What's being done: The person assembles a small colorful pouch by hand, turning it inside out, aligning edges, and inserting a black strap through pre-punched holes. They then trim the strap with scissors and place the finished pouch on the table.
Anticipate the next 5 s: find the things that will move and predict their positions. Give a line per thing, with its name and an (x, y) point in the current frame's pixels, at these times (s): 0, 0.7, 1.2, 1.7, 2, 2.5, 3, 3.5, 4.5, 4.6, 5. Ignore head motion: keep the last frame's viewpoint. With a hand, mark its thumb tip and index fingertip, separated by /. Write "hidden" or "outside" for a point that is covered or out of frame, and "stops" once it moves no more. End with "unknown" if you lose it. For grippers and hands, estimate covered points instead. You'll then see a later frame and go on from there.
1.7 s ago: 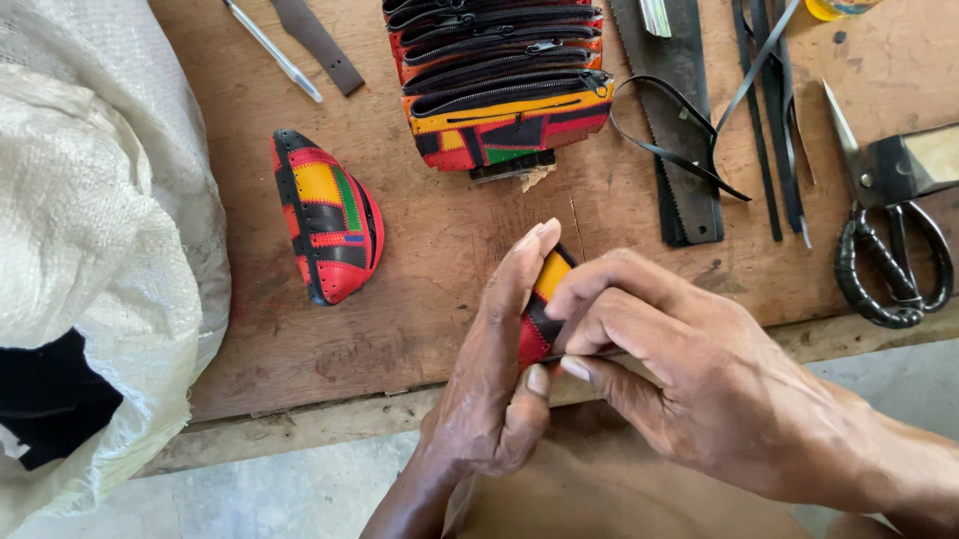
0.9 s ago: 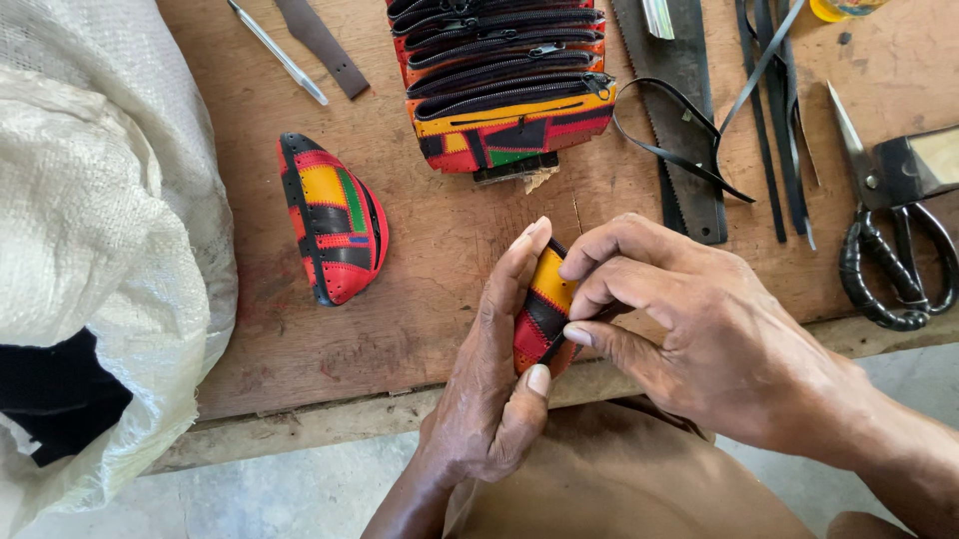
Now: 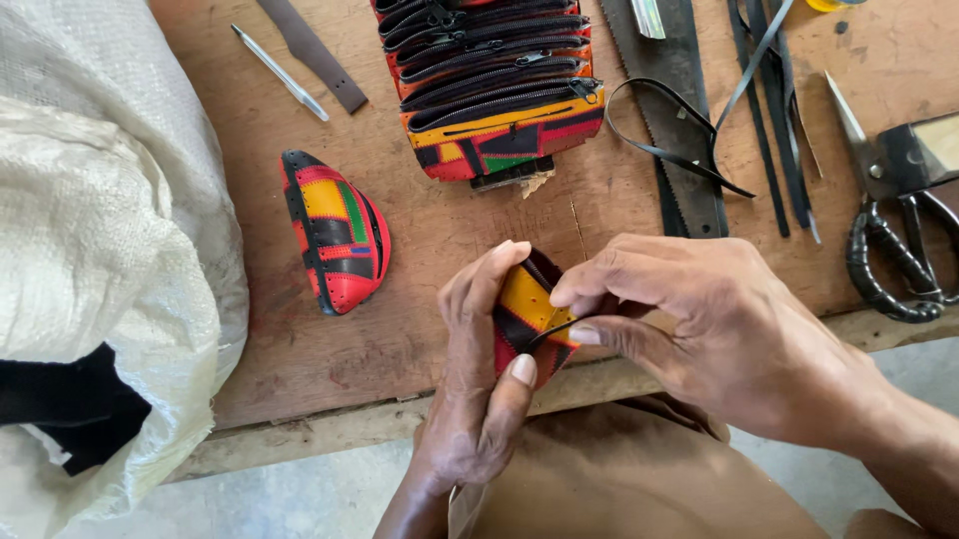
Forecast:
colorful patchwork leather pouch with black edging: (533, 314) (533, 322) (533, 332) (527, 346) (528, 356) (533, 356) (507, 307) (533, 279) (592, 265) (622, 251) (689, 210)
large black-handled scissors: (887, 210) (887, 210) (887, 210) (887, 210) (887, 210) (887, 210) (887, 210) (887, 210) (887, 210) (887, 210) (903, 183)
left hand: (526, 366)/(504, 252) (522, 380)/(502, 259) (524, 387)/(513, 281) (520, 385)/(513, 294) (563, 424)/(526, 297) (584, 474)/(547, 305) (526, 373)/(483, 356) (572, 352)/(548, 297) (585, 333)/(529, 306) (607, 337)/(605, 308) (667, 266)/(689, 230)
right hand: (579, 338)/(570, 299) (568, 310)/(564, 274) (553, 315)/(544, 278) (558, 338)/(527, 306) (542, 344)/(529, 308) (544, 400)/(511, 319) (593, 360)/(580, 243) (582, 293)/(577, 225) (663, 283)/(651, 234) (692, 278)/(694, 222) (860, 247)/(897, 202)

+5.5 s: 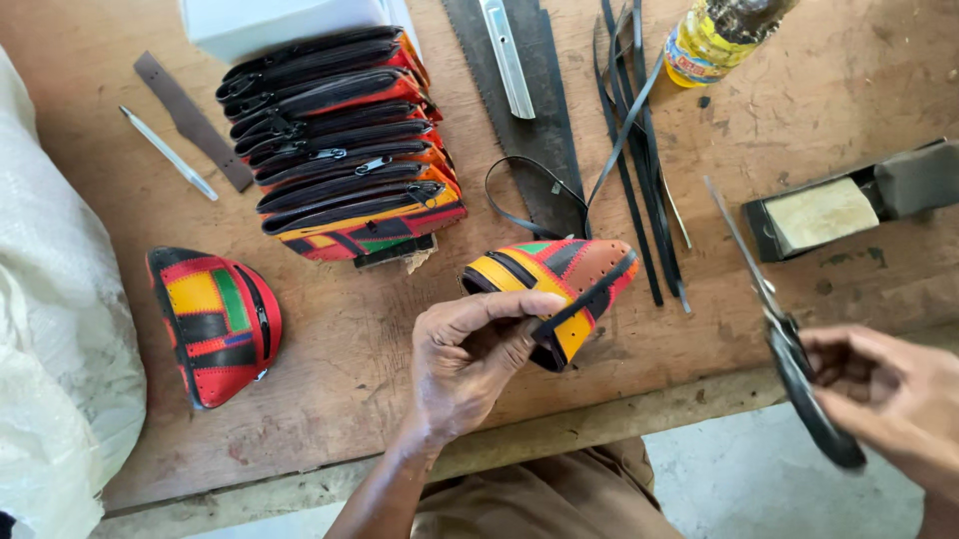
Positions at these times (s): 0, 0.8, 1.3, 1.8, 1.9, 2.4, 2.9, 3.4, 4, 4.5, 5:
colorful patchwork leather pouch with black edging: (551, 292) (555, 308) (549, 309) (547, 306) (546, 305) (543, 280) (496, 314) (588, 295) (542, 350) (601, 292) (657, 329)
large black-handled scissors: (785, 337) (660, 475) (659, 479) (668, 475) (668, 472) (783, 346) (712, 311) stops
left hand: (542, 329)/(550, 304) (546, 352)/(557, 319) (537, 363)/(551, 317) (535, 364)/(551, 313) (536, 363)/(552, 313) (521, 404)/(527, 273) (461, 463)/(468, 318) (439, 359)/(439, 319) (431, 345)/(406, 279) (430, 351)/(445, 296) (409, 351)/(402, 305)
right hand: (793, 383)/(794, 336) outside/(662, 500) outside/(679, 516) (674, 534)/(693, 505) (671, 531)/(691, 502) (758, 396)/(799, 374) (639, 491)/(636, 404) (546, 356)/(557, 329) (533, 381)/(501, 347) (578, 345)/(577, 304) (611, 367)/(612, 326)

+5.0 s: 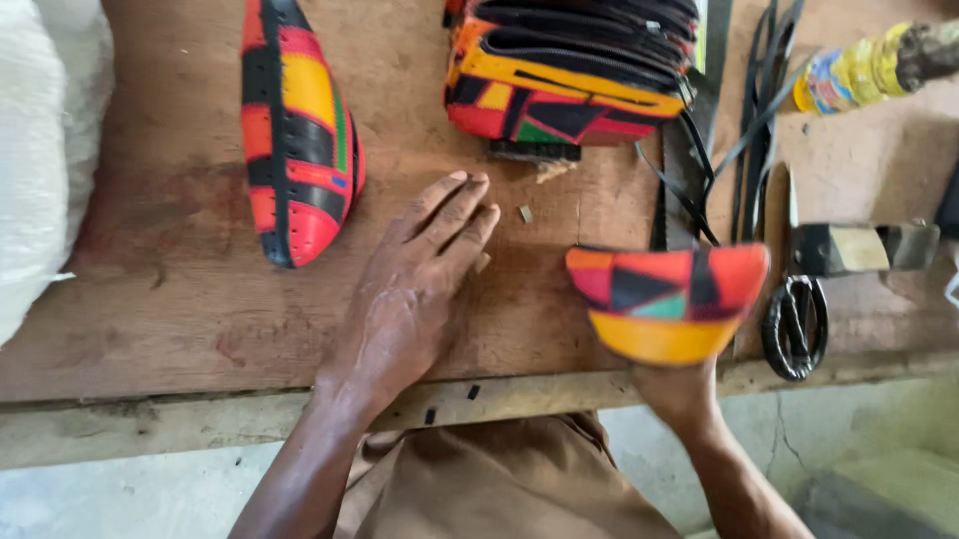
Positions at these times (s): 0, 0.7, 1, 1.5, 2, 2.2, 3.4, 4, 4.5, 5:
colorful patchwork leather pouch with black edging: (667, 299) (684, 306) (667, 290) (639, 286) (640, 291) (655, 326) (638, 320) (697, 315) (620, 283) (629, 291)
left hand: (474, 264)/(487, 207) (479, 264)/(485, 213) (484, 270)/(495, 215) (455, 282)/(490, 203) (503, 324)/(523, 219) (618, 368)/(633, 265) (523, 281)/(538, 241) (517, 287)/(536, 245) (503, 289)/(532, 238) (515, 293)/(532, 247)
right hand: (608, 330)/(622, 292) (653, 365)/(641, 321) (663, 345)/(644, 279) (611, 333)/(590, 268) (619, 333)/(600, 270) (597, 351)/(593, 284) (616, 307)/(632, 275) (668, 365)/(650, 290) (625, 330)/(618, 313) (618, 323)/(596, 295)

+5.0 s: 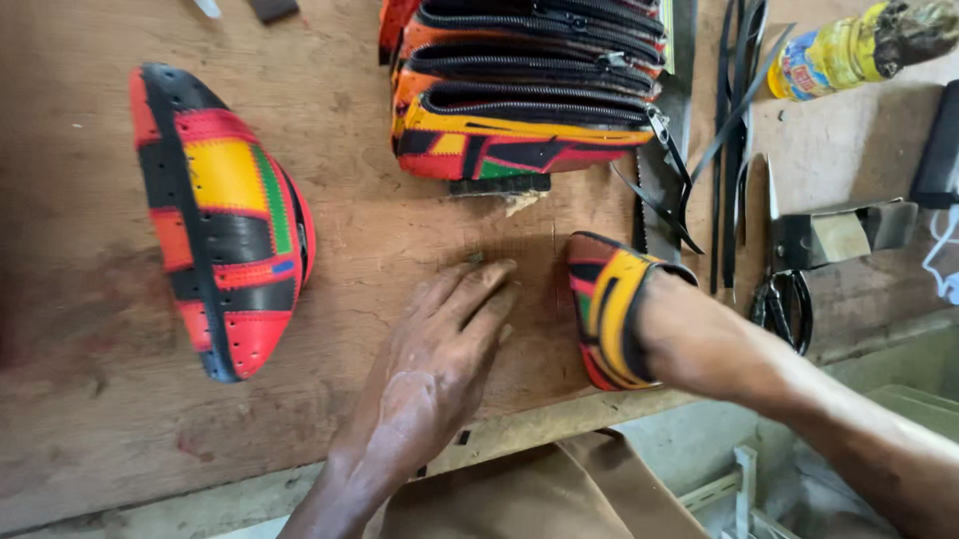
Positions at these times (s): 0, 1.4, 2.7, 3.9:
colorful patchwork leather pouch with black edging: (614, 310) (559, 326) (541, 335) (644, 353)
left hand: (497, 337)/(510, 287) (583, 379)/(592, 284) (489, 406)/(436, 288) (641, 405)/(620, 334)
right hand: (606, 345)/(581, 316) (593, 344)/(570, 307) (516, 495)/(586, 296) (705, 433)/(654, 310)

